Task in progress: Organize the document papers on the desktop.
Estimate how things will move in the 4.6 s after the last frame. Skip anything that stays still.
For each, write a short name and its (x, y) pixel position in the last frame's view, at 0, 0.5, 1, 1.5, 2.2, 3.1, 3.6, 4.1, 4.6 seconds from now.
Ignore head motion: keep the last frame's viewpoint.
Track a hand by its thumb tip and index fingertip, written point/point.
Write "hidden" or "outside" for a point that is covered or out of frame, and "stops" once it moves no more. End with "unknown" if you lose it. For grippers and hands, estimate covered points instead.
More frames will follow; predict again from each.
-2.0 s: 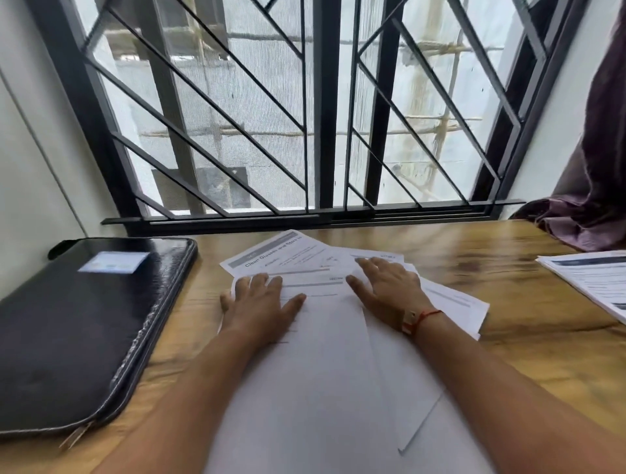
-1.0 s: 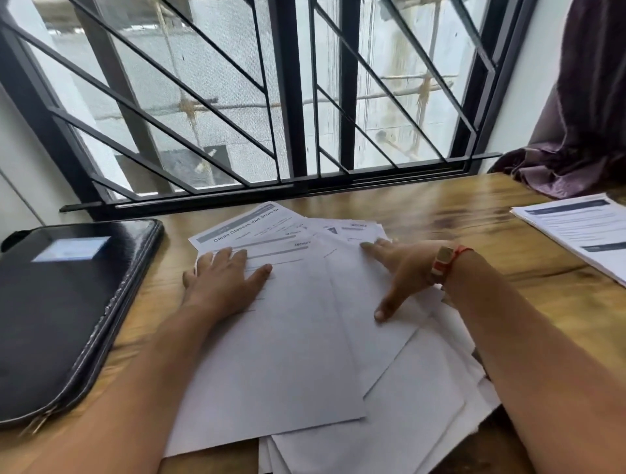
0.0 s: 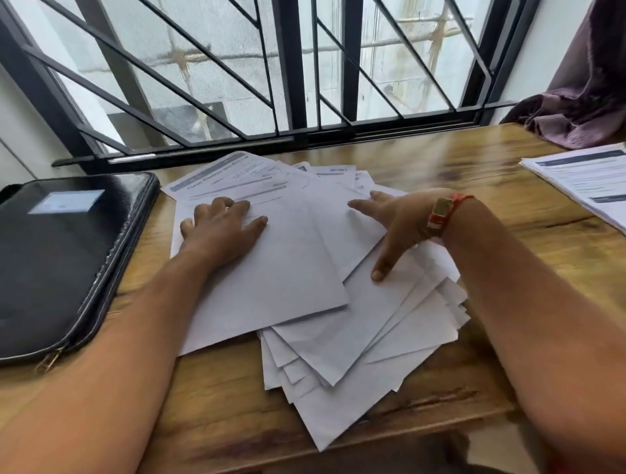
loose pile of white papers: (313, 279) (307, 270) (291, 256) (307, 268) (304, 273) (308, 270) (315, 270) (322, 272) (327, 272)
left hand: (264, 215)/(248, 202) (262, 214)/(260, 200) (262, 213)/(255, 199) (261, 214)/(256, 200) (272, 218)/(263, 200) (264, 213)/(242, 212) (260, 198)/(241, 193) (253, 201)/(235, 196) (257, 208)/(237, 198)
right hand: (375, 281)/(348, 199) (393, 392)/(327, 279) (365, 351)/(322, 276) (317, 223)/(343, 203) (368, 198)/(389, 186) (326, 221)/(356, 221) (340, 215)/(356, 206) (343, 209)/(364, 200) (344, 211)/(367, 202)

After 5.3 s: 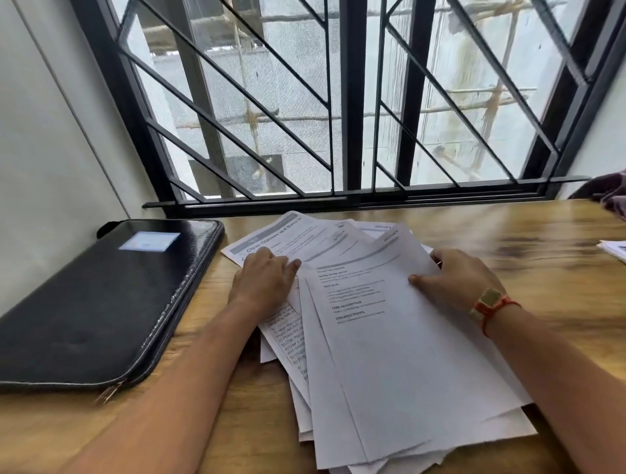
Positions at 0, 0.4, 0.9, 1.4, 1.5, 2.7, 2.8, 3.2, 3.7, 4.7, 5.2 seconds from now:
loose pile of white papers: (377, 337) (380, 336) (375, 339) (370, 337) (366, 333) (341, 335) (342, 333) (341, 338) (342, 338) (341, 352) (337, 353)
sheet titled Washing Vegetables: hidden hidden hidden hidden hidden hidden hidden (334, 232) (334, 232) (349, 242) hidden
left hand: (297, 259)/(286, 270) (288, 255)/(276, 269) (285, 260)/(264, 260) (284, 263)/(253, 255) (285, 263)/(257, 255) (239, 256)/(222, 250) (258, 252)/(230, 236) (351, 290)/(352, 253) (352, 302)/(342, 282) (379, 314)/(376, 297) (374, 306)/(354, 305)
right hand: (410, 275)/(423, 270) (426, 264)/(433, 261) (419, 272)/(429, 271) (421, 257)/(429, 251) (421, 253)/(429, 246) (391, 278)/(394, 269) (380, 282)/(377, 280) (377, 300)/(359, 283) (395, 296)/(396, 267) (398, 286)/(402, 265) (402, 288)/(408, 266)

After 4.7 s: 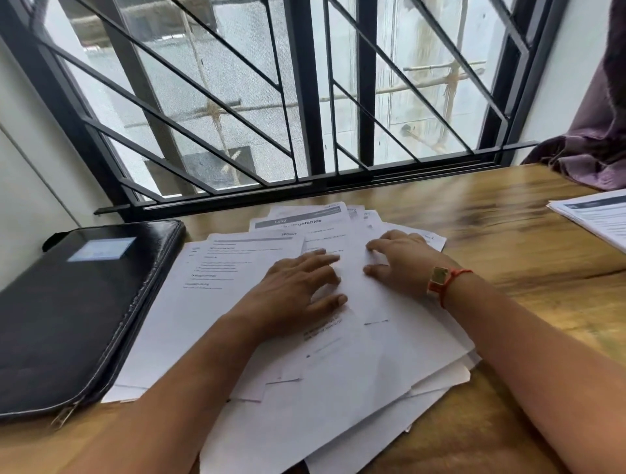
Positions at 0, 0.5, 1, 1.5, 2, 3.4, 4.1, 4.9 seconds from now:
white printed text sheet: hidden (347, 247) (345, 241) (348, 247) (372, 213) (222, 200) (224, 203) (235, 191)
sheet titled Washing Vegetables: (308, 227) hidden hidden hidden hidden hidden (266, 224) (327, 116)
left hand: (345, 296)/(343, 279) (339, 288)/(322, 290) (339, 291)/(330, 279) (335, 285)/(334, 268) (337, 286)/(334, 272) (210, 238)/(217, 221) (210, 238)/(213, 226) (215, 230)/(216, 211)
right hand: (363, 266)/(367, 244) (368, 267)/(373, 245) (364, 255)/(360, 252) (366, 264)/(381, 256) (418, 196)/(424, 193) (318, 233)/(321, 239) (295, 238)/(298, 237) (408, 24)/(406, 32)

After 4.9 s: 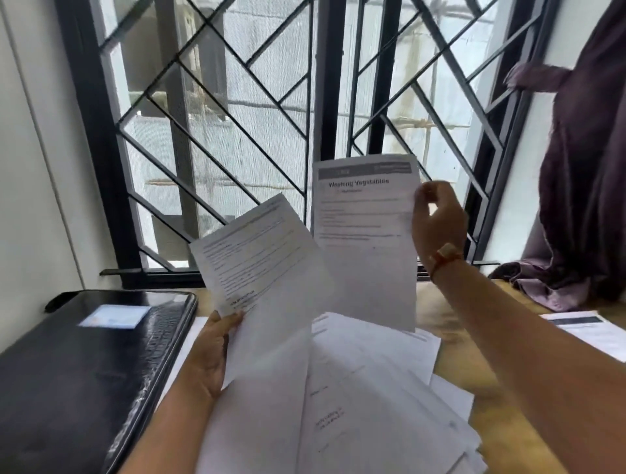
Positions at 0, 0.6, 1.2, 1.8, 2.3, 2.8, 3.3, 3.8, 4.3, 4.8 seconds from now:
white printed text sheet: (266, 279) (299, 302) (328, 325) (289, 289) (317, 328) (273, 296) (284, 303) (280, 299) (273, 283) (306, 300)
sheet titled Washing Vegetables: (366, 239) (384, 299) hidden hidden hidden hidden hidden hidden hidden hidden
white printed text sheet: (382, 323) (382, 323) (382, 323) (382, 323) (382, 323) (382, 323) (363, 301) (372, 272) (390, 212) (408, 304)
left hand: (246, 313)/(249, 295) (271, 317)/(274, 302) (287, 325)/(285, 303) (265, 316)/(270, 310) (285, 336)/(280, 309) (254, 326)/(252, 310) (259, 325)/(257, 308) (254, 323)/(255, 308) (252, 310)/(255, 292) (275, 325)/(280, 304)
right hand: (423, 189)/(420, 192) (389, 247)/(387, 250) (364, 319)/(359, 306) (402, 299)/(388, 306) (363, 335)/(349, 328) (384, 318)/(377, 326) (355, 313)/(365, 313) (394, 237)/(393, 239) (446, 166)/(445, 161) (405, 258)/(404, 267)

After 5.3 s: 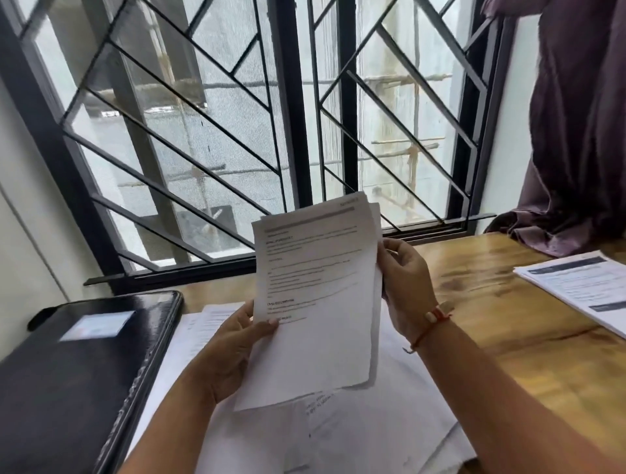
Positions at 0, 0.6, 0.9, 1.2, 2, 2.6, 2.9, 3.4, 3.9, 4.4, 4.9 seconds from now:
white printed text sheet: (313, 301) (304, 300) (259, 278) (265, 282) (277, 291) (281, 291) (283, 295) (279, 290) (276, 285) (298, 303) (309, 297)
white printed text sheet: hidden hidden (354, 294) (354, 294) (361, 295) (363, 280) (379, 244) (383, 208) (370, 256) (359, 260) hidden
left hand: (279, 325)/(286, 303) (268, 317)/(269, 288) (249, 314)/(248, 297) (252, 315)/(251, 300) (252, 316)/(249, 302) (253, 316)/(253, 301) (253, 318)/(253, 302) (250, 315)/(250, 296) (247, 309)/(244, 291) (262, 313)/(263, 292) (269, 310)/(272, 297)
right hand: (375, 242)/(373, 245) (377, 253)/(360, 265) (373, 294)/(372, 294) (372, 301)/(374, 290) (382, 297)/(383, 291) (387, 296)/(390, 305) (426, 247)/(422, 247) (427, 236)/(435, 204) (395, 265)/(402, 234) (366, 278)/(361, 247) (356, 271)/(349, 244)

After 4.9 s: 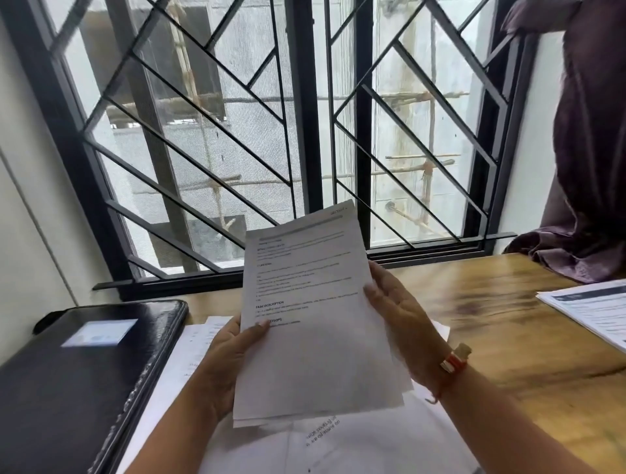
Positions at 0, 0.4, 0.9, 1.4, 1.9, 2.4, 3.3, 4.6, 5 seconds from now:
white printed text sheet: (315, 315) (314, 315) (312, 312) (311, 325) (314, 324) (319, 320) (244, 283) (245, 285) (245, 288)
left hand: (272, 327)/(276, 313) (275, 327)/(273, 302) (272, 331)/(274, 301) (274, 334)/(283, 315) (278, 328)/(284, 316) (275, 327)/(284, 317) (233, 312)/(243, 308) (235, 317)/(242, 309) (236, 317)/(245, 310)
right hand: (365, 289)/(359, 260) (364, 308)/(369, 256) (361, 311)/(362, 264) (361, 319)/(351, 289) (359, 309)/(350, 288) (363, 308)/(353, 289) (408, 282)/(395, 290) (369, 344)/(372, 339) (337, 336)/(347, 340)

